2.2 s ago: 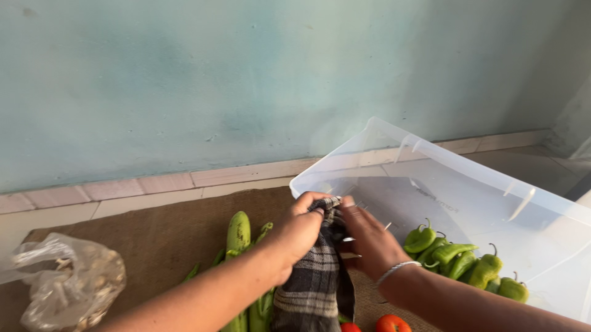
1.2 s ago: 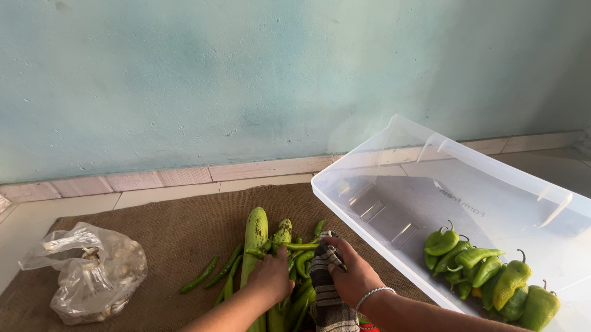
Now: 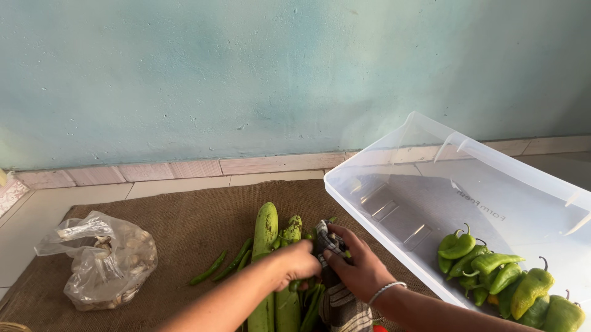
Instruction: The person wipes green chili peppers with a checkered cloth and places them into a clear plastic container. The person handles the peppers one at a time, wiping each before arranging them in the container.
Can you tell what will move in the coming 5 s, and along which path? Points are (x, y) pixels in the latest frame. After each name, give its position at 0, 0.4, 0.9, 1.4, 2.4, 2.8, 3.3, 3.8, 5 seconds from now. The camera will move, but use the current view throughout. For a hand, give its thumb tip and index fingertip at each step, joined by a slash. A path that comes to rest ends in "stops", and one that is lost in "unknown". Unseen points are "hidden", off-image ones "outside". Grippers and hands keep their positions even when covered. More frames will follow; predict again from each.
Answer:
dark checkered cloth: (342, 295) (351, 296) (348, 295) (362, 306) (351, 288) (362, 250) (403, 221) (423, 257) (423, 264)
slim green chili pepper: hidden hidden hidden hidden (349, 218) (367, 176) (455, 137) (446, 219) hidden
left hand: (320, 272)/(318, 257) (324, 273)/(319, 258) (321, 244)/(318, 244) (318, 284)/(304, 276) (335, 244)/(334, 244) (370, 226)/(342, 185) (396, 187)/(401, 178) (412, 227)/(398, 210) (413, 231)/(402, 222)
right hand: (327, 254)/(329, 225) (344, 261)/(336, 246) (344, 251)/(342, 237) (353, 269)/(353, 265) (339, 226)/(334, 242) (379, 157)/(374, 159) (473, 114)/(453, 115) (435, 217)/(450, 204) (427, 238)/(424, 231)

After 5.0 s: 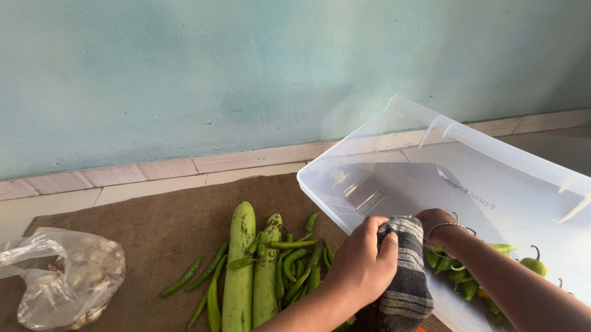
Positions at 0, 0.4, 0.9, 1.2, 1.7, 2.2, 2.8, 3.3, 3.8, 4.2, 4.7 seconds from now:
dark checkered cloth: (405, 272) (407, 286) (436, 315) (277, 240) (284, 240) (291, 277) (291, 273) (279, 284) (241, 304) outside (181, 325)
clear plastic container: (451, 203) (446, 202) (441, 220) (455, 235) (439, 226) (415, 243) (410, 228) (412, 232) (409, 229) (409, 229) (416, 228)
slim green chili pepper: hidden hidden (375, 234) (363, 233) hidden hidden hidden hidden (326, 237) (313, 241) (313, 241)
left hand: (394, 236)/(383, 224) (393, 252)/(378, 240) (421, 300)/(420, 285) (345, 201)/(335, 186) (335, 216)/(332, 207) (349, 256)/(338, 219) (346, 258)/(332, 223) (339, 256)/(326, 230) (233, 229)/(224, 217) (219, 270)/(209, 248) (236, 303)/(226, 288)
right hand: (417, 233)/(414, 226) (394, 218)/(398, 211) (368, 222)/(368, 215) (352, 218)/(351, 219) (341, 218)/(339, 218) (335, 246)/(329, 230) (330, 238)/(333, 227) (330, 251)/(334, 241) (331, 262)/(320, 243) (311, 200)/(321, 199) (295, 221)/(324, 177)

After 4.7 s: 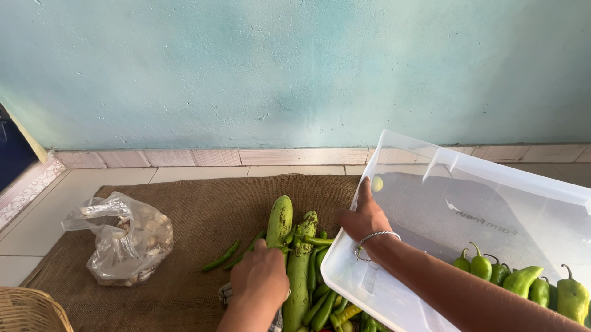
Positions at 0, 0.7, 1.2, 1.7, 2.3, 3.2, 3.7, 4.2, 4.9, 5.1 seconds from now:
dark checkered cloth: (228, 295) (228, 306) (238, 313) (238, 313) (238, 313) (238, 313) (203, 312) (231, 300) (265, 286) (238, 265)
clear plastic container: (464, 235) (456, 225) stops
long pale green gourd: (278, 231) (278, 231) (278, 231) (278, 231) (239, 289) (219, 273) (233, 248) stops
pale green gourd with scarred tip: (298, 275) (298, 275) (298, 275) (298, 275) (294, 247) (261, 255) (249, 322) stops
left hand: (279, 282)/(271, 268) (282, 286)/(269, 263) (307, 277)/(293, 249) (302, 301)/(284, 255) (301, 305)/(304, 246) (260, 297)/(267, 246) (268, 273)/(268, 251) (257, 295)/(270, 287) (300, 234)/(298, 237) (307, 242)/(303, 239)
right hand: (340, 216)/(370, 178) (311, 234)/(320, 180) (303, 300)/(302, 265) (341, 322)/(326, 276) (338, 313)/(327, 257) (291, 299)/(281, 255) (319, 294)/(294, 259) (330, 311)/(319, 278) (311, 293)/(307, 262) (307, 296)/(306, 262)

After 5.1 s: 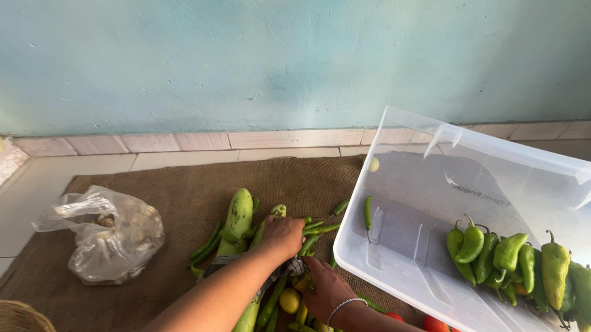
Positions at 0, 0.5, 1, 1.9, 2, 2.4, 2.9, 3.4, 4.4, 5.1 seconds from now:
dark checkered cloth: (231, 264) (254, 291) (253, 289) (250, 290) (252, 286) (240, 302) (236, 297) (248, 319) (304, 250) (353, 258)
small bunch of green chilies: hidden (313, 250) (315, 262) (313, 251) (313, 250) (291, 252) (283, 230) (278, 226) (341, 198) (411, 247)
left hand: (305, 236)/(300, 232) (298, 251)/(294, 244) (297, 219)/(298, 223) (287, 245)/(279, 231) (284, 237)/(274, 232) (282, 235)/(279, 219) (257, 230)/(255, 214) (294, 259)/(293, 254) (306, 203)/(318, 187) (388, 208)/(392, 195)
right hand: (308, 295)/(305, 258) (315, 281)/(317, 238) (299, 271)/(317, 277) (312, 260)/(309, 243) (311, 259)/(311, 248) (294, 229)/(281, 237) (287, 215)/(283, 219) (269, 221)/(277, 207) (330, 199)/(326, 180) (414, 219)/(407, 225)

